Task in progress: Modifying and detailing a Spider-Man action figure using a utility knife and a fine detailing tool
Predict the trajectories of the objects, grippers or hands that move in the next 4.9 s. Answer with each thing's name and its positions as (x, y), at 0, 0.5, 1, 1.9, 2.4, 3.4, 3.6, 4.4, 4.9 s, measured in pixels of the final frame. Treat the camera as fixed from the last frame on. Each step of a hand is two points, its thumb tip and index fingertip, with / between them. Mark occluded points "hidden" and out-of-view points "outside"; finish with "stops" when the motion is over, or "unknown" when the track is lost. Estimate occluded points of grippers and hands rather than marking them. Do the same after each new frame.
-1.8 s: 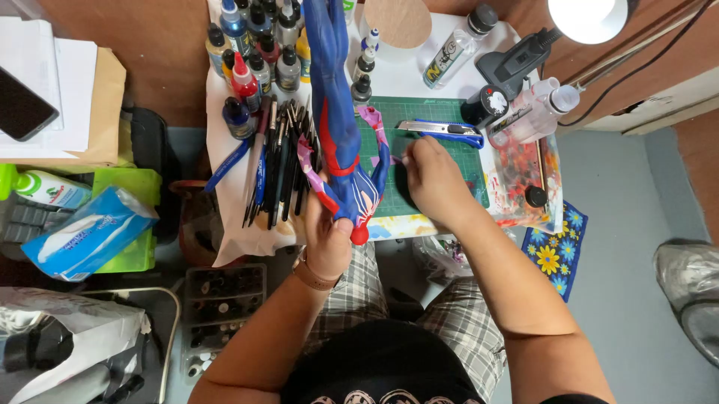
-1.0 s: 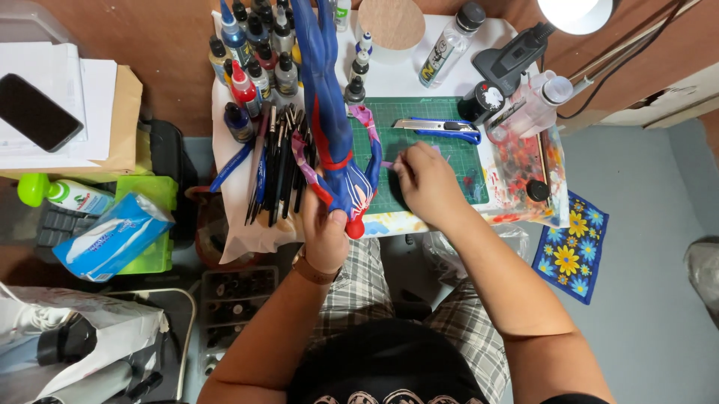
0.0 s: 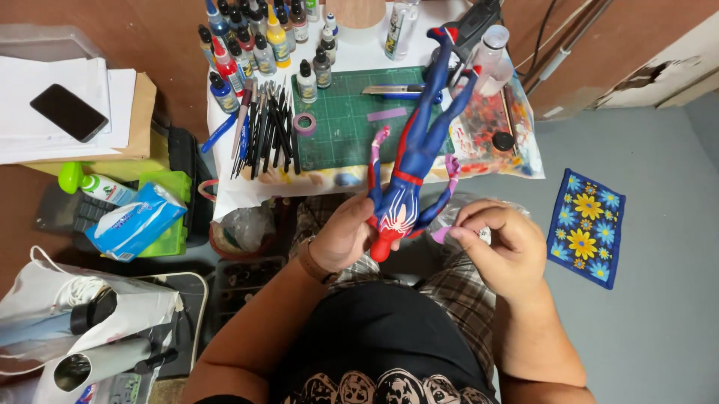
Spider-Man action figure: (413, 165) (438, 196) stops
strip of purple masking tape: (442, 233) (449, 247) (436, 264) (402, 252) (402, 252) (401, 252) (400, 252) (406, 245) (413, 247)
left hand: (374, 205)/(400, 198) (393, 213)/(420, 204) (395, 217)/(416, 210) stops
right hand: (450, 230)/(464, 231) (459, 248)/(476, 235) (445, 252)/(447, 251) (406, 248)/(416, 246) (405, 247)/(415, 245) (403, 247)/(414, 245) (403, 248)/(413, 245) (397, 251)/(415, 241) (399, 252)/(423, 226)

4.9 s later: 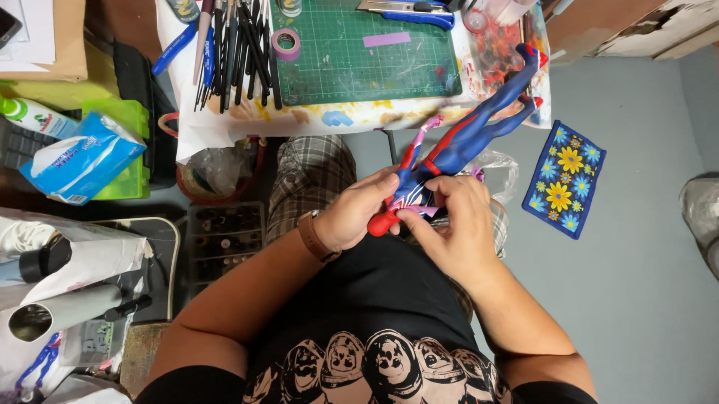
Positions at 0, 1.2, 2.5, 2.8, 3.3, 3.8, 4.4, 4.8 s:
Spider-Man action figure: (445, 157) (445, 157) (443, 155) (441, 154) (434, 145) stops
strip of purple masking tape: (417, 209) (418, 208) (410, 208) (409, 207) (416, 195) stops
left hand: (397, 178)/(414, 171) (396, 178)/(418, 174) (386, 180)/(415, 164) (382, 180)/(411, 163) (380, 178)/(406, 152) (378, 176)/(404, 149) (380, 176)/(407, 151) (376, 175)/(406, 155)
right hand: (400, 214)/(430, 186) (405, 208)/(436, 182) (429, 237)/(422, 218) (427, 235)/(422, 218) (419, 241)/(416, 223) (414, 233)/(411, 219) stops

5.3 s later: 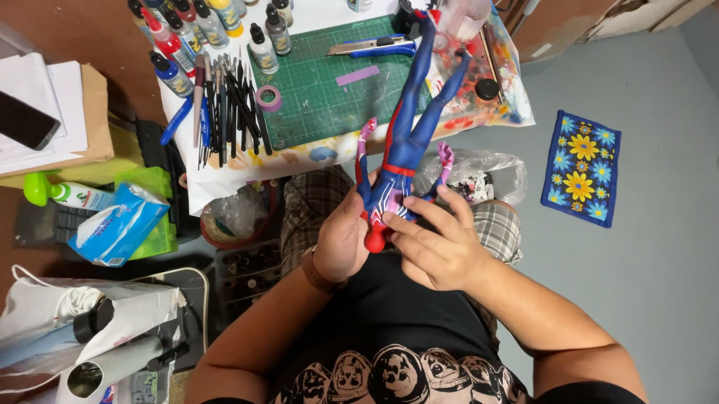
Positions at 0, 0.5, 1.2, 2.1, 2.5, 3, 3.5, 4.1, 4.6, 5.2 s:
Spider-Man action figure: (403, 155) (396, 150) (393, 147) (327, 157) (299, 151) (296, 155) (298, 149) (296, 142) (313, 111) (314, 100)
strip of purple masking tape: (392, 204) (389, 203) (387, 198) (344, 217) (320, 207) (321, 204) (321, 199) (321, 194) (336, 179) (346, 169)
long thin wooden stick: (491, 61) (491, 61) (491, 61) (491, 61) (491, 61) (491, 61) (483, 45) (513, 87) (595, 207) (526, 294)
left hand: (358, 191)/(385, 164) (356, 194)/(378, 167) (351, 186)/(378, 161) (315, 188)/(339, 165) (290, 194)/(308, 161) (291, 224)/(294, 165) (290, 221)/(299, 162) (292, 215)/(285, 157) (292, 194)/(312, 146) (299, 185)/(330, 145)
right hand: (399, 249)/(389, 238) (405, 234)/(397, 221) (396, 242)/(387, 229) (469, 296)/(442, 299) (437, 242)/(417, 241) (498, 58)/(496, 63) (496, 54)/(501, 57) (524, 84)/(530, 89) (561, 220)/(563, 215) (458, 296)/(444, 303)

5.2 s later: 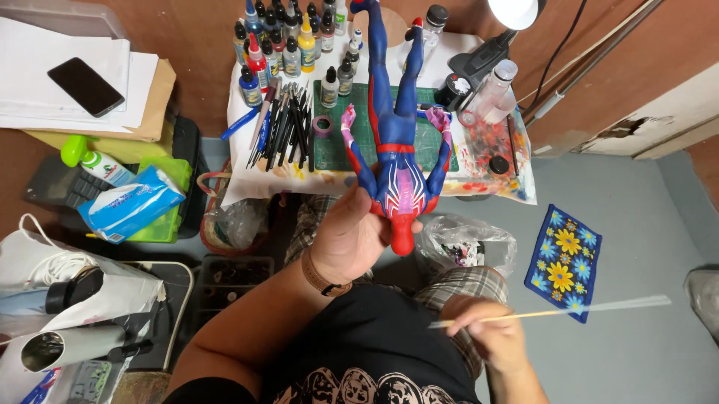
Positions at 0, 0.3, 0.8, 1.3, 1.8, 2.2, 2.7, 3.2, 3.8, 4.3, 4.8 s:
Spider-Man action figure: (395, 130) (413, 143) (415, 151) (415, 152) (413, 155) (412, 155) (405, 151) (406, 148) (408, 151) stops
strip of purple masking tape: (404, 190) (423, 203) (428, 209) (430, 211) (428, 215) (426, 216) (424, 208) (426, 201) (427, 206) stops
long thin wooden stick: (550, 313) (553, 328) (542, 322) (543, 321) (547, 321) (556, 325) (485, 321) (556, 312) (554, 313) (547, 318) (545, 319)
left hand: (366, 192)/(393, 169) (385, 209)/(420, 183) (394, 218)/(420, 188) (400, 222)/(420, 180) (396, 227)/(413, 179) (395, 228)/(411, 178) (399, 222)/(408, 178) (401, 216)/(411, 174) (399, 217)/(410, 175) (394, 221)/(403, 181) (395, 223)/(405, 179)
right hand: (469, 326)/(453, 332) (481, 284)/(481, 277) (464, 265)/(461, 261) (464, 267)/(460, 262) (465, 270)/(459, 266) (464, 271)/(458, 266) (452, 266)/(439, 253) (510, 263)/(487, 233) (462, 253)/(458, 249) stops

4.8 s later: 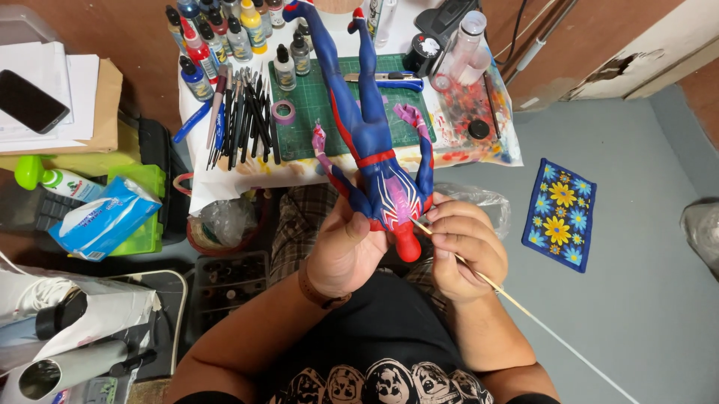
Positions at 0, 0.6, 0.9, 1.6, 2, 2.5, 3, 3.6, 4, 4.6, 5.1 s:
long thin wooden stick: (525, 311) (538, 311) (542, 311) (522, 320) (518, 320) (518, 322) (515, 321) (516, 322) (518, 321) (507, 321) (503, 322)
right hand: (438, 245)/(432, 240) (444, 245)/(437, 241) (446, 245)/(440, 240) (436, 260)/(431, 256) (431, 258)/(426, 254) stops

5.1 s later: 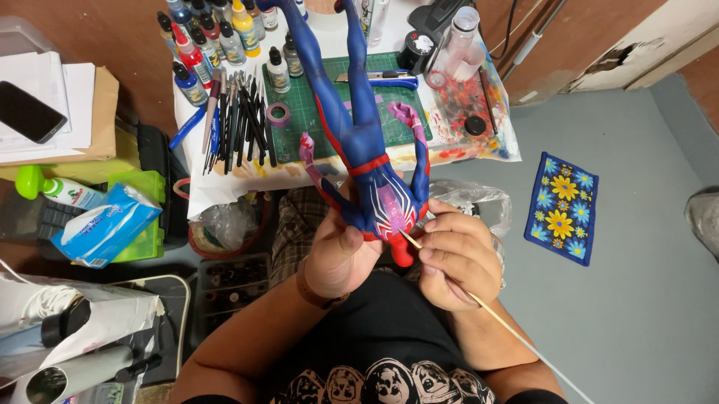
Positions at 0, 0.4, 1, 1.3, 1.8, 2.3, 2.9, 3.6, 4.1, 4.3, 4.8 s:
long thin wooden stick: (499, 320) (500, 319) (516, 318) (539, 316) (552, 308) (555, 306) (558, 300) (562, 299) (563, 297) (564, 297) (567, 288)
right hand: (426, 260)/(419, 256) (429, 259)/(421, 255) (433, 256)/(425, 250) (438, 251)/(431, 247) (440, 247)/(434, 245) (440, 244)/(435, 243) (441, 243)/(436, 243) (440, 240)/(435, 239) (441, 237)/(435, 237) (440, 236)/(436, 237) (444, 234)/(440, 234)

